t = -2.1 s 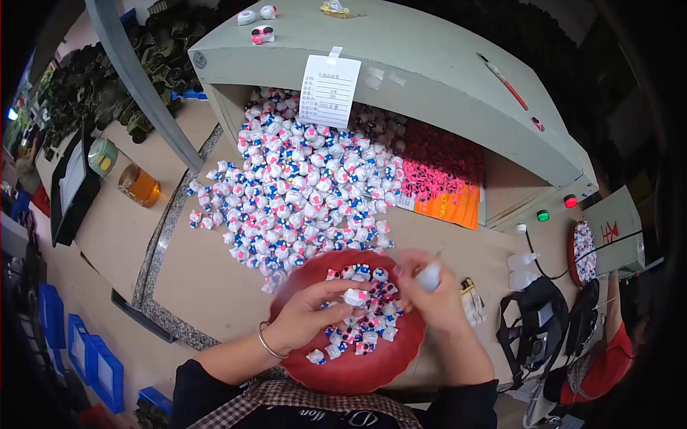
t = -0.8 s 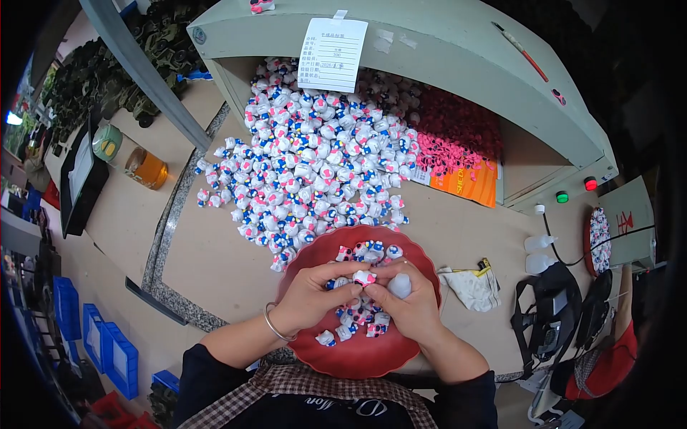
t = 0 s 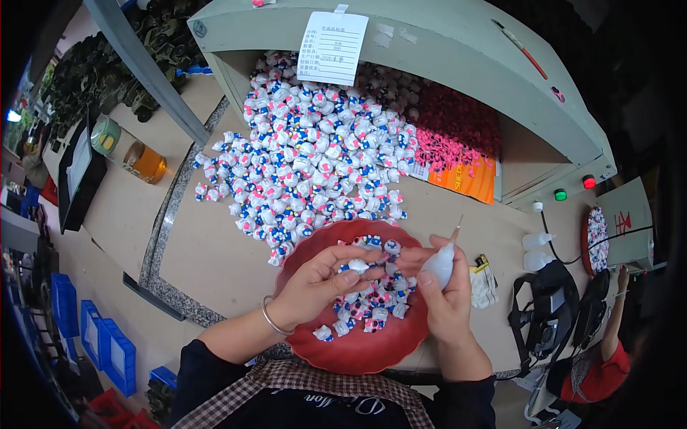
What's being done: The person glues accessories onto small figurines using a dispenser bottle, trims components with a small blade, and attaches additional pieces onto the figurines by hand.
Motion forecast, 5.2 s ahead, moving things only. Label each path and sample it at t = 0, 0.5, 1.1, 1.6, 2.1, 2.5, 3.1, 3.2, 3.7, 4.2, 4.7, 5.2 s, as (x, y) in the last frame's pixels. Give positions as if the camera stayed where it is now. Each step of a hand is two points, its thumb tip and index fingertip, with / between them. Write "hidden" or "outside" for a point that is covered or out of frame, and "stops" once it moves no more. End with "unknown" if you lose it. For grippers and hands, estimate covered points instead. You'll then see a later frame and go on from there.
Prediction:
translucent glue bottle with needle tip: (438, 266) (422, 259) (421, 281) (414, 282) (417, 282) (416, 283) (413, 283) (411, 282) (417, 282) (459, 195) (459, 201) (398, 278)
small white cat figurine: (356, 267) (361, 271) (354, 252) (352, 252) (351, 252) (348, 251) (355, 256) (355, 256) (351, 251) (355, 256) (355, 257) (361, 266)
tiny pink sunglasses: hidden hidden hidden hidden hidden hidden hidden hidden hidden hidden (430, 198) (380, 264)
left hand: (356, 278)/(368, 249) (352, 273)/(368, 258) (345, 263)/(357, 238) (343, 262)/(355, 237) (342, 263)/(353, 239) (342, 262)/(349, 236) (347, 269)/(355, 242) (349, 270)/(355, 242) (346, 267)/(350, 240) (350, 271)/(354, 242) (348, 270)/(356, 242) (354, 278)/(366, 252)
right hand: (422, 274)/(431, 243) (410, 267)/(420, 239) (419, 286)/(428, 268) (409, 286)/(418, 272) (409, 285)/(420, 270) (406, 287)/(419, 274) (401, 287)/(415, 274) (399, 287)/(413, 274) (410, 286)/(420, 272) (443, 198)/(446, 186) (436, 202)/(439, 202) (381, 271)/(381, 250)

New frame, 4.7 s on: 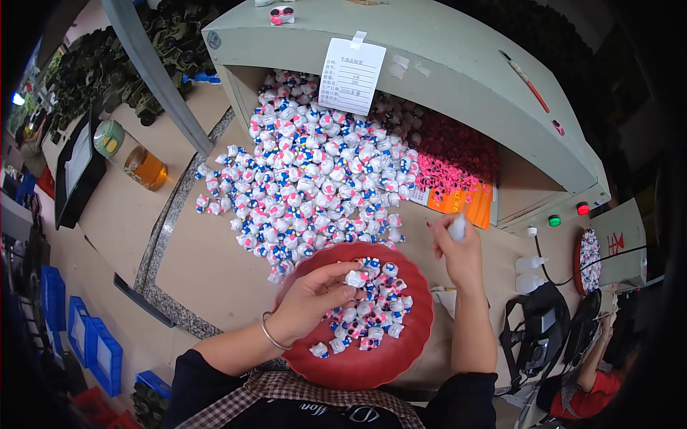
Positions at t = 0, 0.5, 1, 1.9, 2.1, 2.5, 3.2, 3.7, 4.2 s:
translucent glue bottle with needle tip: (457, 227) (397, 300) (416, 305) (395, 300) (397, 301) (395, 302) (459, 302) (375, 374) (358, 380)
small white cat figurine: (356, 279) (362, 289) (360, 285) (361, 293) (362, 293) (362, 294) hidden hidden hidden
tiny pink sunglasses: (429, 224) (380, 286) (375, 299) (364, 298) (367, 298) (365, 299) hidden hidden hidden
left hand: (349, 291)/(357, 265) (354, 299)/(366, 275) (353, 302)/(361, 275) (352, 306)/(365, 283) (353, 305)/(365, 281) (352, 304)/(363, 282) (370, 330)/(386, 308) (351, 346)/(363, 329) (337, 356)/(346, 346)
right hand: (435, 228)/(438, 227) (380, 293)/(381, 273) (383, 303)/(388, 298) (367, 305)/(371, 289) (366, 306)/(371, 290) (367, 306)/(372, 293) (456, 307)/(450, 298) (380, 358)/(375, 354) (365, 368)/(364, 362)

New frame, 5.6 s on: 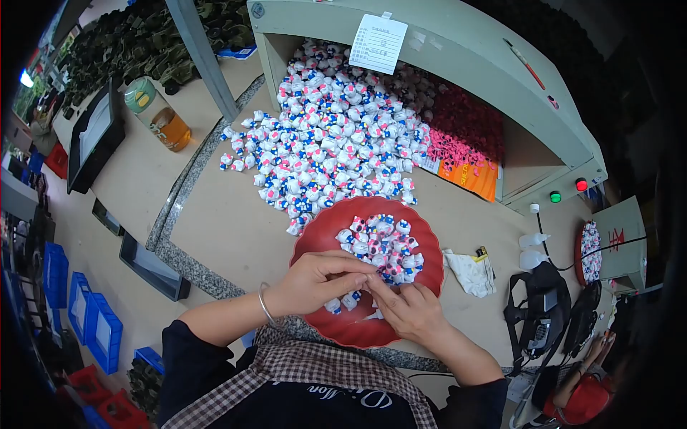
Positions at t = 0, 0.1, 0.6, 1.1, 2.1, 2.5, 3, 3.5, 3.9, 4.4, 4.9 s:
translucent glue bottle with needle tip: (379, 313) (380, 311) (380, 306) (385, 321) (373, 325) (376, 330) (369, 323) (368, 323) (366, 322) (365, 319) (371, 319)
left hand: (360, 280)/(374, 270) (358, 276)/(373, 268) (358, 271)/(372, 262) (354, 280)/(369, 270) (347, 279)/(354, 278) (343, 288)/(358, 283) (344, 282)/(355, 279) (342, 280)/(353, 279) (339, 281)/(348, 280) (338, 277)/(347, 278) (333, 263)/(340, 267)
right hand: (385, 299)/(379, 286) (387, 296)/(380, 284) (386, 294)/(374, 278) (390, 302)/(375, 291) (379, 309)/(366, 294) (384, 315)/(364, 301) (379, 308)/(363, 293) (376, 307)/(359, 293) (371, 307)/(354, 293) (373, 304)/(352, 288) (379, 305)/(358, 290)

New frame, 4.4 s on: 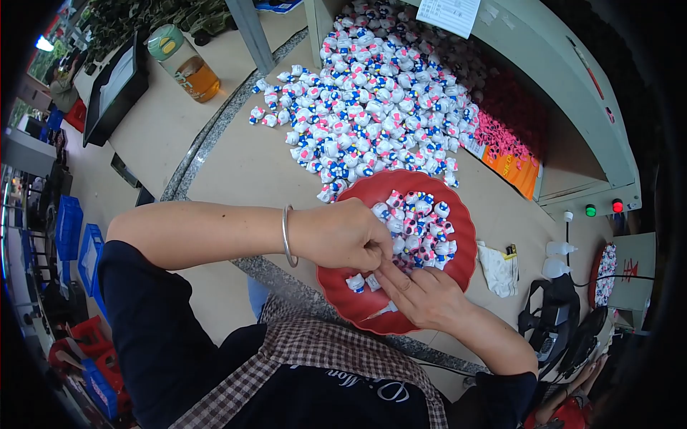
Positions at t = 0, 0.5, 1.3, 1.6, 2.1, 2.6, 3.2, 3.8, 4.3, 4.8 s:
translucent glue bottle with needle tip: (392, 307) (398, 308) (402, 306) (402, 310) (402, 313) (397, 289) (391, 299) (452, 241) (470, 241) (473, 244)
left hand: (373, 258)/(381, 260) (370, 242)/(376, 247) (376, 254)/(388, 252) (373, 262)/(386, 257) (377, 255)/(393, 255) (376, 259)/(396, 249) (378, 255)/(395, 250) (264, 84)/(260, 72) (286, 124)/(295, 117) (269, 196)/(261, 159)
right hand: (402, 291)/(384, 271) (409, 293)/(390, 274) (412, 293)/(386, 272) (410, 297)/(386, 278) (409, 295)/(393, 279) (407, 277)/(404, 265) (401, 282)/(393, 269) (436, 245)/(441, 222) (456, 239)/(466, 214) (461, 246)/(475, 221)

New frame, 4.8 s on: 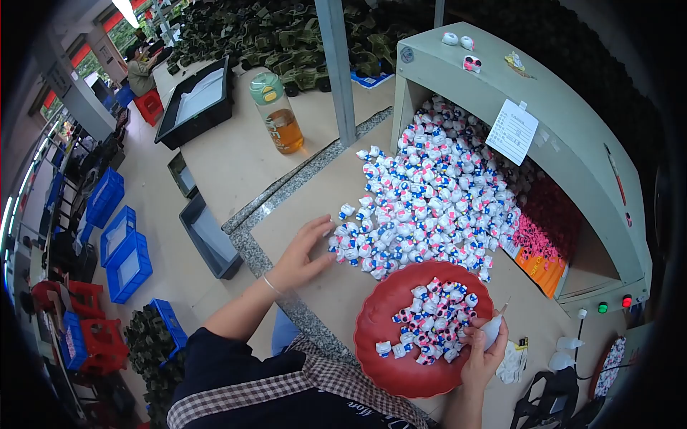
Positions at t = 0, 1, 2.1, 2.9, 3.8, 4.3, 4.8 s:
translucent glue bottle with needle tip: (491, 331) (483, 328) (508, 332) (511, 323) stops
red scalloped bowl of figurines: (425, 329) (425, 329) (425, 329) (425, 329) (432, 324) (427, 325) (398, 356)
white paper scrap: hidden hidden hidden hidden (455, 374) (448, 395) (462, 392)
left hand: (333, 258)/(334, 226) (340, 260)/(338, 241) (518, 345)/(525, 332) (438, 395)/(455, 383) (391, 386)/(404, 386) (386, 385)/(396, 385) (331, 397)/(349, 401)
right hand: (480, 331)/(496, 312) (480, 329)/(488, 310) (520, 370)/(527, 366) (505, 388)/(514, 386) (432, 397)/(436, 386) (454, 393)/(456, 389) (465, 388)/(458, 375)

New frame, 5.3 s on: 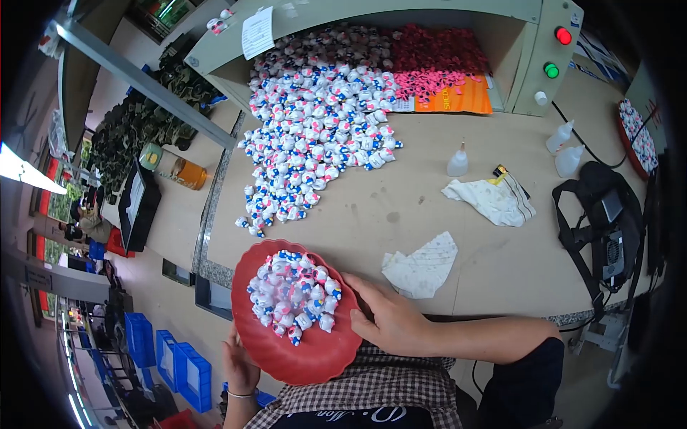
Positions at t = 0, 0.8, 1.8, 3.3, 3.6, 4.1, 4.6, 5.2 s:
red scalloped bowl of figurines: (296, 312) (354, 254) (354, 248) (364, 237) stops
small yellow knife: (499, 177) (499, 177) (499, 177) (411, 319) (391, 339) (403, 321) (398, 326) (396, 328)
left hand: (227, 342)/(233, 318) (280, 278)/(278, 248) (284, 264)/(280, 236) (392, 329)/(411, 311) (379, 350)/(387, 334) (403, 334)/(409, 322) (402, 334)/(414, 321) (402, 330)/(411, 317)
right hand: (354, 315)/(350, 273) (425, 264)/(430, 230) (470, 227)/(468, 209) (414, 337)/(410, 318) (412, 342)/(412, 325) (419, 341)/(416, 326) stops

